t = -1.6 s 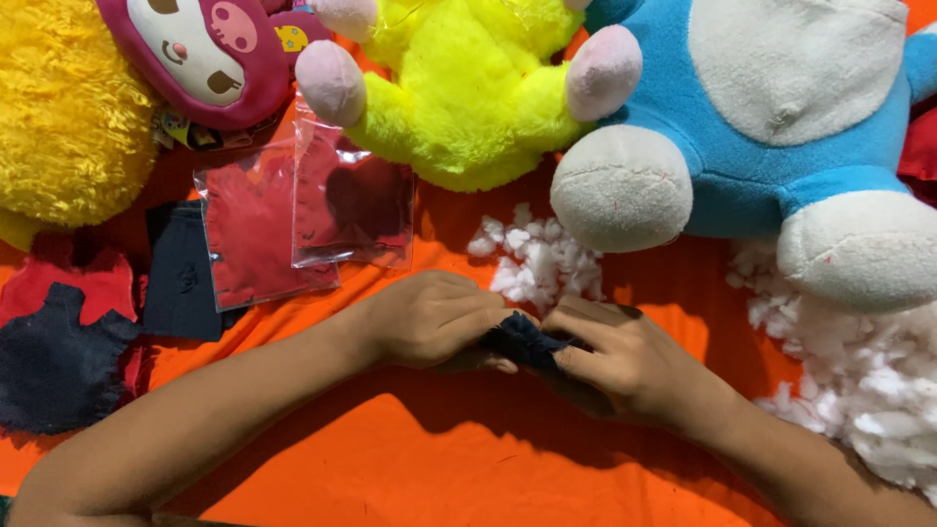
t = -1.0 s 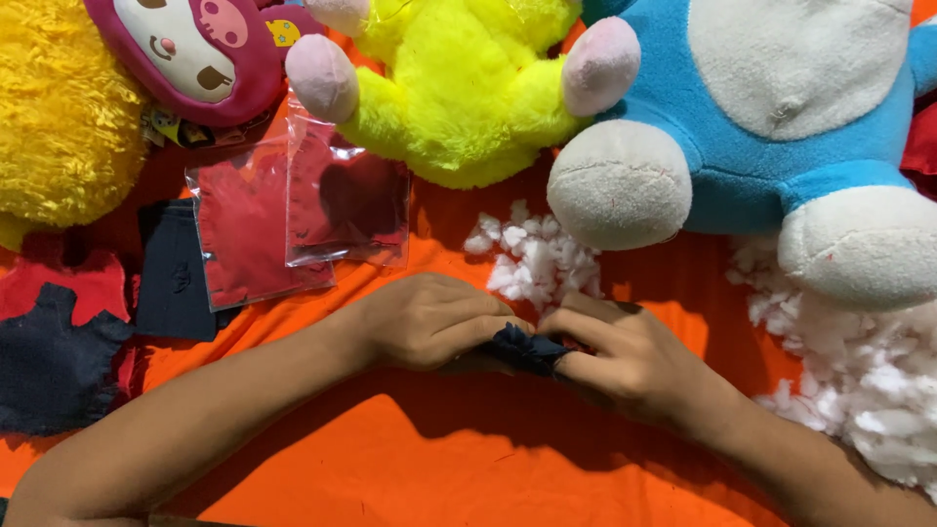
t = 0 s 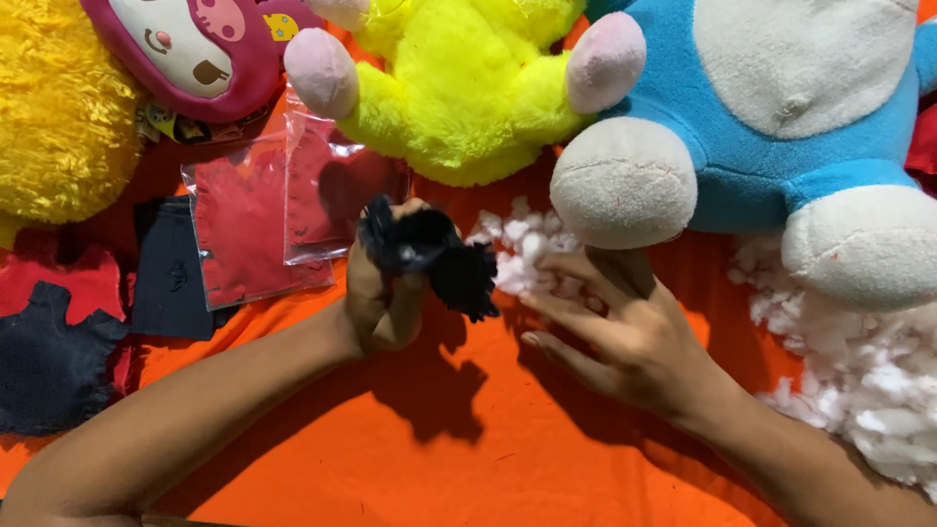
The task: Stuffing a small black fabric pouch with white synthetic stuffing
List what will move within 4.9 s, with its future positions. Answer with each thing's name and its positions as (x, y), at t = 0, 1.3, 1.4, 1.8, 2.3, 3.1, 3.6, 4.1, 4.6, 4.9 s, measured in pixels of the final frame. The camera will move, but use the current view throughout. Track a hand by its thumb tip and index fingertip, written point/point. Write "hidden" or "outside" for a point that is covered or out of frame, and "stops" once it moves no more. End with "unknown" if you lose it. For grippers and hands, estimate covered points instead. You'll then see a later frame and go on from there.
small black fabric pouch: (430, 258) (514, 340) (514, 340) (523, 329) (510, 335) stops
small white stuffing tuft: hidden (550, 327) (545, 333) (581, 335) (549, 335) hidden hidden hidden hidden hidden
left hand: (417, 271)/(438, 258) (509, 348)/(517, 311) (506, 354)/(510, 311) (502, 312)/(509, 295) (490, 316)/(510, 298) (498, 349)/(513, 321) (500, 336)/(508, 314) (497, 335)/(508, 315) (499, 344)/(511, 313) (508, 333)/(515, 313)
right hand: (530, 336)/(524, 292) (561, 331)/(552, 312) (552, 330)/(536, 318) (589, 335)/(583, 329) (555, 345)/(566, 323) (575, 374)/(521, 344) (557, 370)/(522, 325) (578, 378)/(523, 328) (569, 356)/(535, 316) (571, 349)/(521, 307)

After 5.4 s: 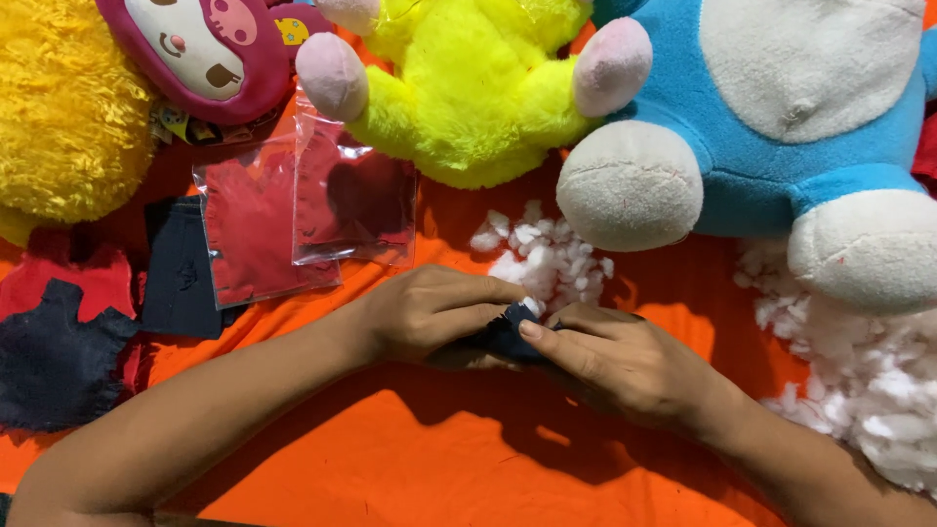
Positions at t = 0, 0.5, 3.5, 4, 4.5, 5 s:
small black fabric pouch: (507, 334) (507, 332) (490, 344) (504, 349) (506, 337) (478, 325)
left hand: (510, 345)/(517, 318) (512, 342)/(515, 317) (498, 365)/(497, 322) (493, 374)/(507, 318) (482, 338)/(487, 316) (481, 359)/(480, 316)

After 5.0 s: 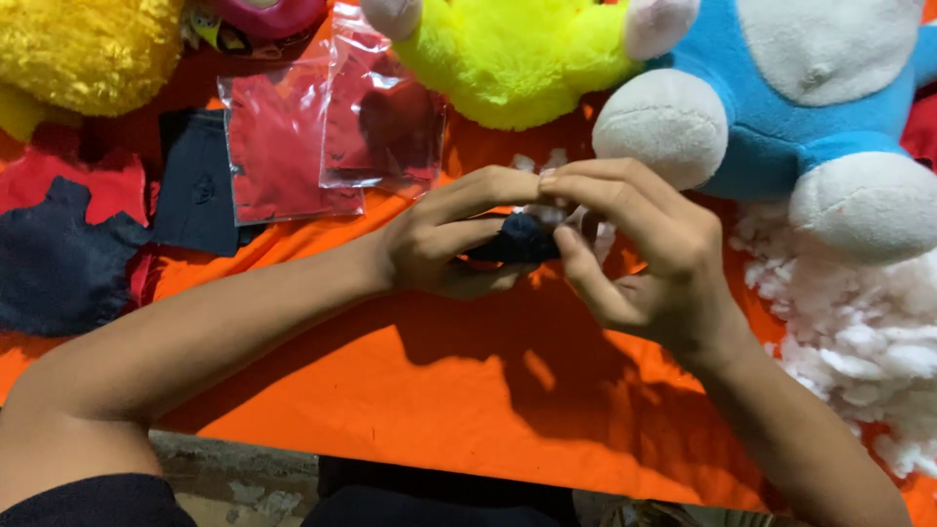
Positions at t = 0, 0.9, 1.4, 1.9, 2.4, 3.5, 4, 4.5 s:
small black fabric pouch: (518, 240) (525, 240) (522, 243) (525, 236) (517, 238) (511, 240) (519, 219) (523, 228)
small white stuffing tuft: hidden (576, 249) (596, 259) (615, 269) (550, 257) hidden hidden hidden
left hand: (520, 271)/(519, 233) (528, 253)/(555, 217) (519, 228)/(550, 201) (518, 233)/(548, 200) (521, 252)/(547, 203) (511, 271)/(519, 202) (514, 258)/(519, 193) (508, 263)/(512, 216)
right hand: (568, 217)/(552, 184) (584, 264)/(595, 248) (576, 270)/(578, 251) (632, 272)/(594, 233) (564, 257)/(564, 245) (540, 284)/(583, 217) (554, 274)/(589, 196) (549, 270)/(580, 211)

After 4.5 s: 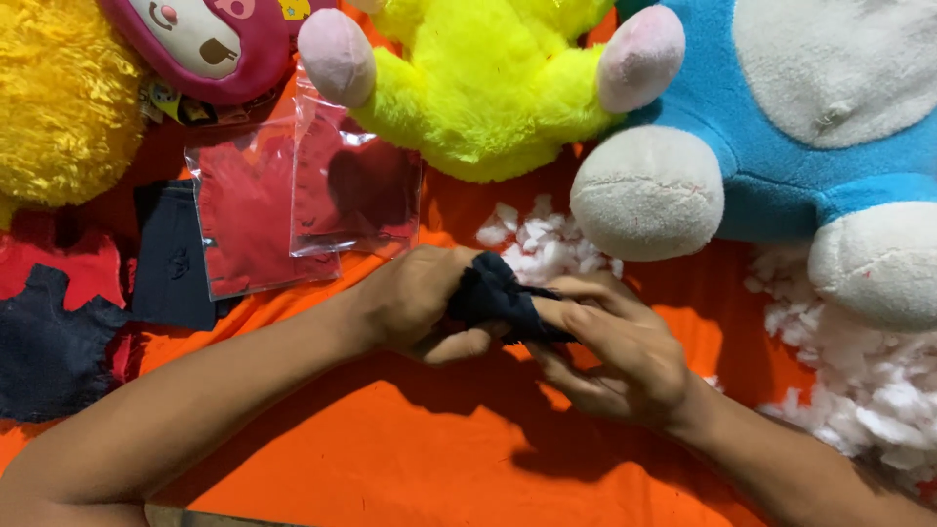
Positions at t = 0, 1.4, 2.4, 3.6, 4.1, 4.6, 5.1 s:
small black fabric pouch: (501, 300) (495, 327) (500, 321) (513, 299) (469, 271) (489, 353) (499, 344)
small white stuffing tuft: hidden hidden hidden hidden hidden (557, 292) (574, 339)
left hand: (491, 330)/(493, 280) (514, 348)/(506, 315) (518, 343)/(516, 301) (504, 325)/(515, 271) (451, 296)/(456, 238) (459, 369)/(497, 314) (475, 345)/(500, 312)
right hand: (528, 349)/(552, 298) (525, 353)/(526, 348) (535, 354)/(519, 336) (543, 328)/(547, 333) (560, 313)/(552, 297) (564, 311)/(570, 288) (579, 357)/(593, 344)

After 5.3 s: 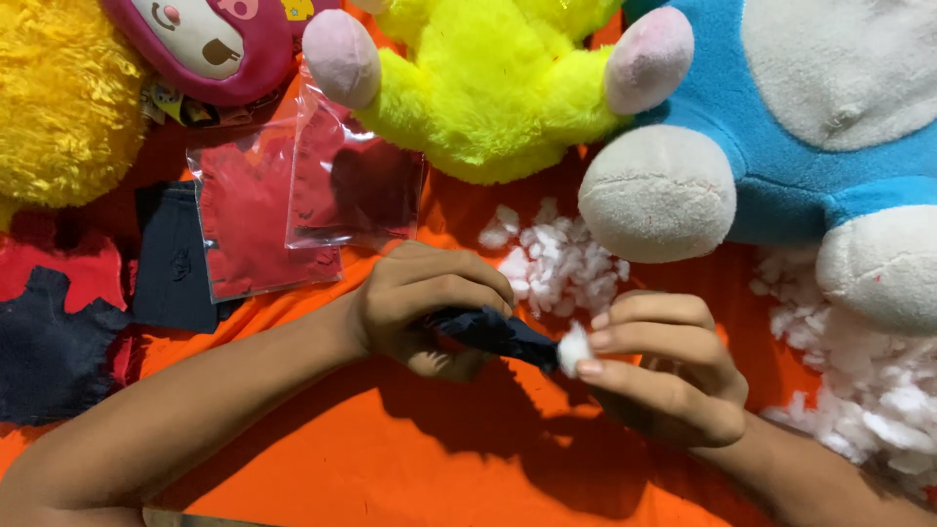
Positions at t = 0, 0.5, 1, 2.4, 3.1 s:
small black fabric pouch: (495, 334) (500, 320) (494, 327) (506, 338) (455, 240)
small white stuffing tuft: (574, 350) (599, 375) hidden hidden hidden
left hand: (486, 340)/(502, 308) (496, 327)/(502, 295) (493, 330)/(505, 303) (521, 353)/(522, 318) (414, 223)/(424, 198)
right hand: (577, 369)/(586, 364) (596, 394)/(611, 394) (560, 360)/(555, 339) (533, 342)/(551, 360) (562, 318)/(555, 283)

